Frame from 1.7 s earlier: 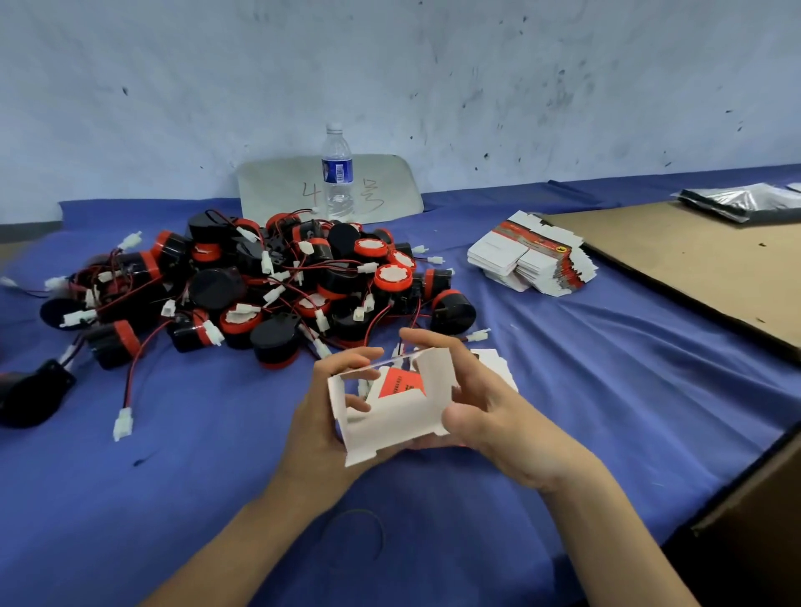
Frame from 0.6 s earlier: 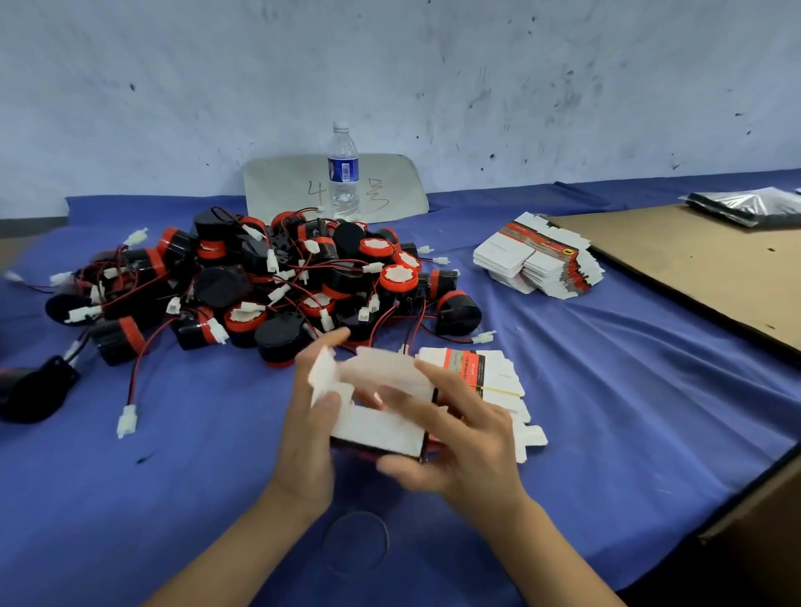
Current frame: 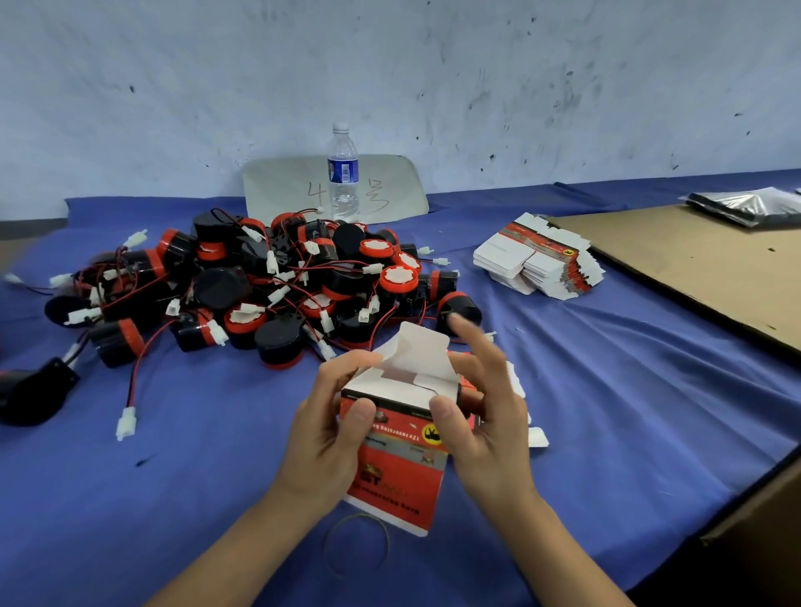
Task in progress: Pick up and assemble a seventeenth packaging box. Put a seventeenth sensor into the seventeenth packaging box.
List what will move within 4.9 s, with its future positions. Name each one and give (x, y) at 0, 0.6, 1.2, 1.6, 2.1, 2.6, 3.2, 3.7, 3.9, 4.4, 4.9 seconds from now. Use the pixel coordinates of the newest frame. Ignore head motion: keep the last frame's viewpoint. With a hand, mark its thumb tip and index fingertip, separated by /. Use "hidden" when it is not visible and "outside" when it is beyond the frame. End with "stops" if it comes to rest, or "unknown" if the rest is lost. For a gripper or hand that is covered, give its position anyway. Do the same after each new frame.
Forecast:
red and white packaging box: (398, 426) (397, 429) (403, 445) (407, 454) (405, 428) (489, 349) (446, 365) (429, 373) (426, 371) (464, 329) (464, 329)
black and red wired sensor: (280, 340) (280, 340) (280, 340) (280, 340) (280, 340) (281, 340) (297, 341) (301, 344) (288, 336) (317, 350) (421, 386)
left hand: (369, 385)/(382, 346) (364, 391)/(382, 374) (345, 387)/(376, 353) (354, 387)/(388, 359) (344, 373)/(371, 354) (310, 373)/(309, 340) (300, 359)/(283, 327) (334, 378)/(334, 341) (324, 358)/(319, 339) (340, 414)/(345, 349) (416, 439)/(435, 385)
right hand: (429, 391)/(446, 325) (409, 402)/(420, 338) (411, 396)/(400, 378) (401, 418)/(376, 353) (439, 416)/(383, 363) (461, 403)/(473, 279) (417, 409)/(374, 395) (412, 407)/(377, 396) (413, 403)/(385, 392) (416, 392)/(455, 282) (462, 395)/(415, 313)

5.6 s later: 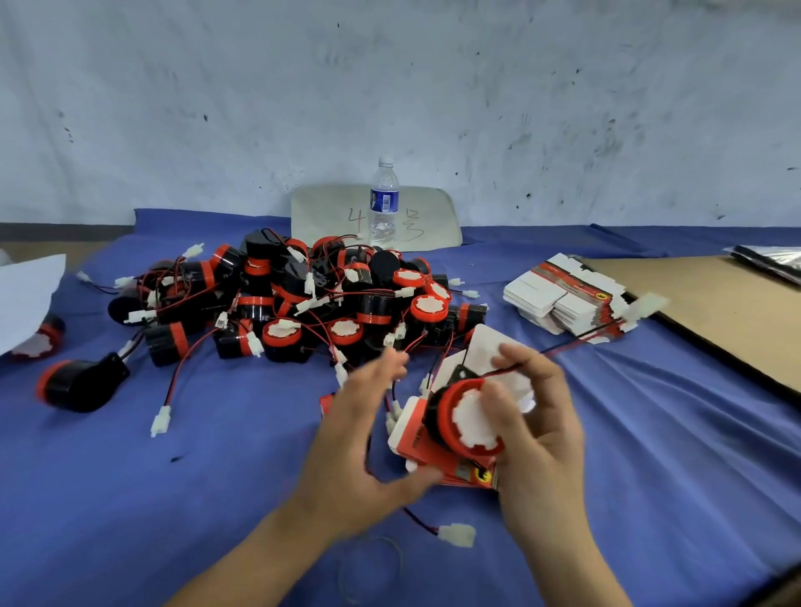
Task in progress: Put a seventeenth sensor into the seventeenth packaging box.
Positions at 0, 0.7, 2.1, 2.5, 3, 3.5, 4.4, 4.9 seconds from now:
red and white packaging box: (491, 363) (491, 363) (442, 419) (440, 420) (446, 412) (447, 410) (445, 411) (439, 408)
black and red wired sensor: (466, 417) (486, 387) (457, 402) (461, 402) (441, 424) stops
left hand: (443, 445)/(403, 339) (434, 425)/(402, 347) (456, 464)/(411, 353) (456, 461)/(415, 355) (451, 456)/(425, 362) (427, 452)/(447, 420) (443, 441)/(439, 426) (444, 444)/(447, 425)
right hand: (473, 388)/(497, 357) (475, 387)/(494, 346) (433, 421)/(464, 399) (437, 419)/(465, 403) (449, 418)/(459, 423) (484, 415)/(452, 406) (484, 386)/(474, 378) (468, 386)/(476, 362)

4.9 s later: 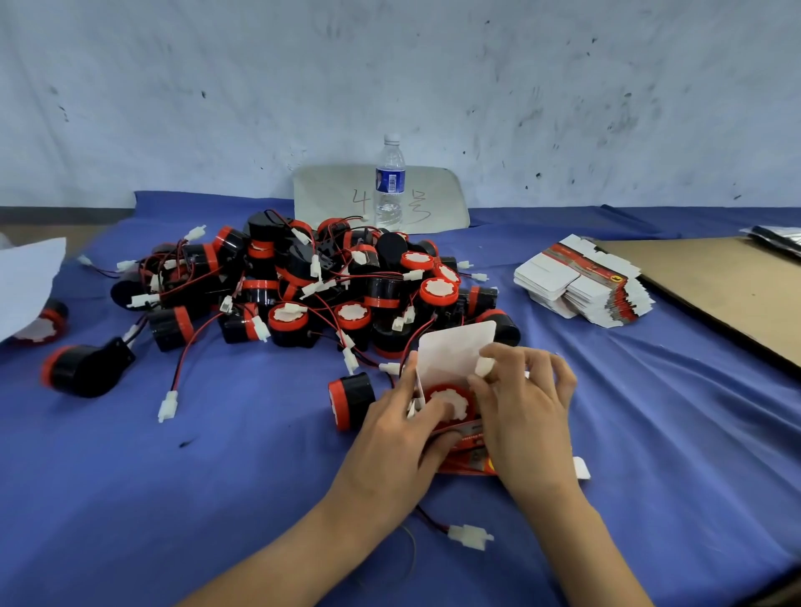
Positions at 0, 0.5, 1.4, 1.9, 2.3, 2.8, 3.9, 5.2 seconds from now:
red and white packaging box: (454, 394) (457, 393) (456, 387) (451, 394) (453, 394) (454, 394) (472, 410) (464, 416)
left hand: (456, 430)/(458, 411) (459, 433)/(466, 410) (445, 431)/(445, 381) (436, 427)/(444, 389) (423, 432)/(452, 381) (447, 438)/(469, 407) (466, 434)/(482, 412) (438, 417)/(443, 412)
right hand: (480, 371)/(488, 347) (486, 385)/(480, 377) (442, 409)/(446, 389) (464, 407)/(457, 375) (473, 405)/(466, 403) (473, 408)/(485, 348) (476, 382)/(467, 374) (482, 436)/(464, 413)

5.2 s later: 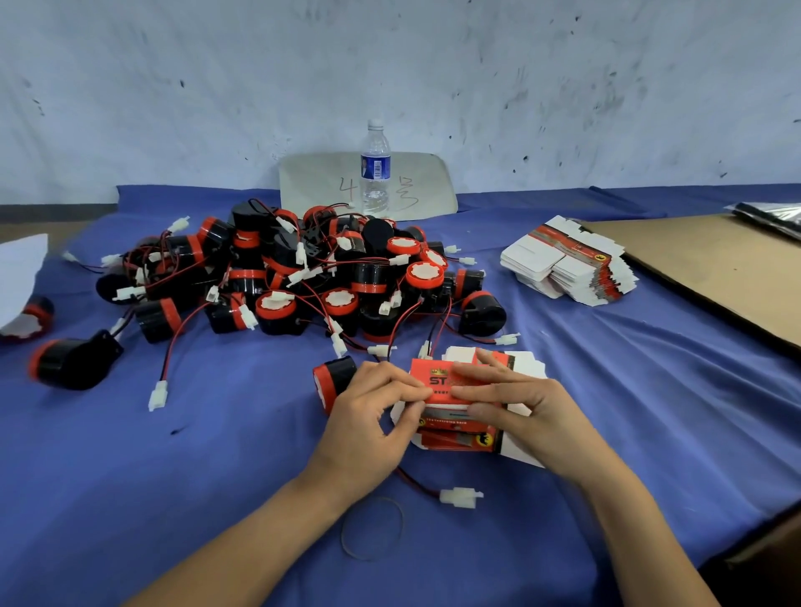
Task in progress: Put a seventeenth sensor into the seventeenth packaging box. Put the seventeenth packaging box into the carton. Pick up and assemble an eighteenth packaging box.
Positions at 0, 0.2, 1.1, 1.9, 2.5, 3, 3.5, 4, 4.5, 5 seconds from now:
red and white packaging box: (448, 393) (448, 392) (454, 387) (454, 398) (439, 398) (473, 376) outside hidden hidden hidden
left hand: (423, 395)/(429, 390) (425, 400)/(426, 399) (444, 420)/(438, 371) (437, 400)/(425, 357) (440, 419)/(419, 359) (405, 388)/(379, 322) unknown
right hand: (466, 411)/(448, 390) (466, 421)/(447, 400) (457, 395)/(453, 361) (457, 402)/(458, 362) (439, 415)/(446, 359) (468, 391)/(485, 363) outside outside (471, 458)/(462, 378) (486, 418)/(475, 390)

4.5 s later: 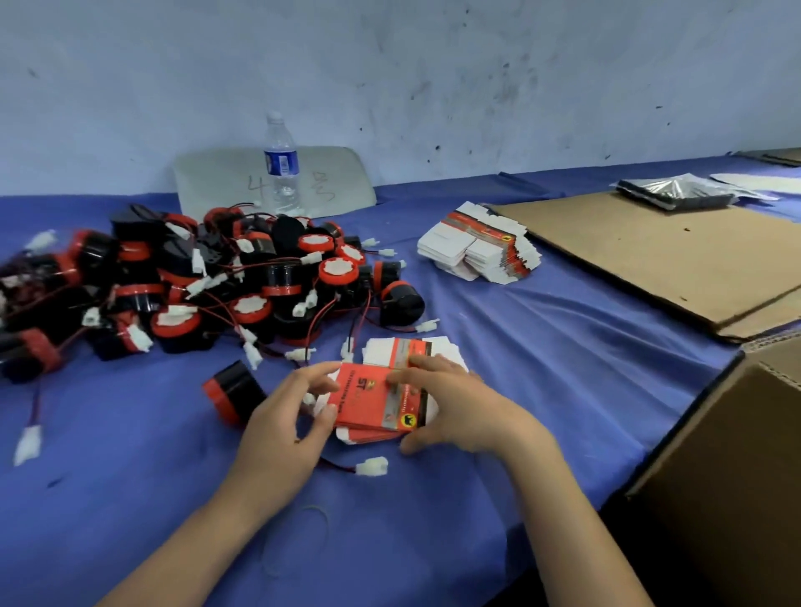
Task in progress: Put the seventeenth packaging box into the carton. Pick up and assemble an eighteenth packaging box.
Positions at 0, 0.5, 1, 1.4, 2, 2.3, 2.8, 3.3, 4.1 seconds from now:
red and white packaging box: (388, 393) (384, 387) (406, 329) (444, 343) (376, 372) (352, 361) (281, 389) (383, 386) (315, 377)
left hand: (332, 405)/(348, 367) (350, 421)/(345, 358) (367, 438)/(393, 405) (367, 432)/(393, 404) (328, 395)/(352, 388) (329, 392)/(333, 355) (336, 408)/(189, 309) (320, 390)/(294, 313) (339, 412)/(314, 359)
right hand: (395, 448)/(382, 370) (406, 406)/(395, 380) (440, 317)/(428, 332) (479, 301)/(482, 330) (429, 333)/(425, 345) (344, 353)/(382, 322) (299, 412)/(295, 437) (404, 345)/(403, 303) (354, 375)/(343, 320)

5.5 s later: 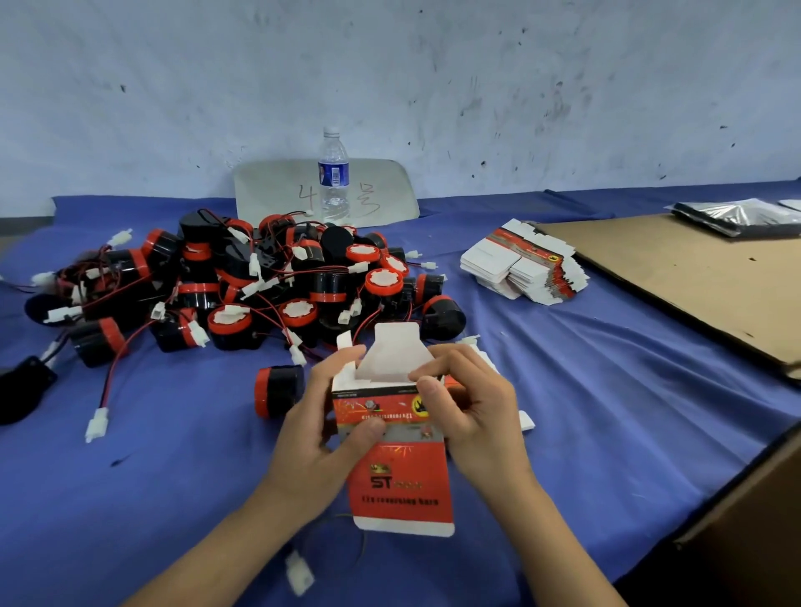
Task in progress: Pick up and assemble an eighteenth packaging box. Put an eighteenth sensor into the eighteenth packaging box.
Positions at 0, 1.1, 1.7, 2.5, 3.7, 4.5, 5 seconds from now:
red and white packaging box: (390, 426) (393, 453) (377, 401) (382, 407) (439, 365) (429, 359) (429, 359)
black and red wired sensor: (279, 392) (279, 392) (279, 392) (279, 392) (282, 393) (333, 393) (333, 397)
left hand: (387, 417)/(362, 339) (364, 413)/(351, 376) (413, 466)/(334, 320) (416, 459)/(338, 317) (304, 375)/(264, 329) (325, 360)/(360, 356) (339, 379)/(335, 362)
right hand: (422, 372)/(414, 385) (390, 385)/(383, 404) (383, 395)/(393, 319) (401, 410)/(393, 344) (422, 413)/(388, 345) (403, 385)/(403, 386) (319, 437)/(334, 372)

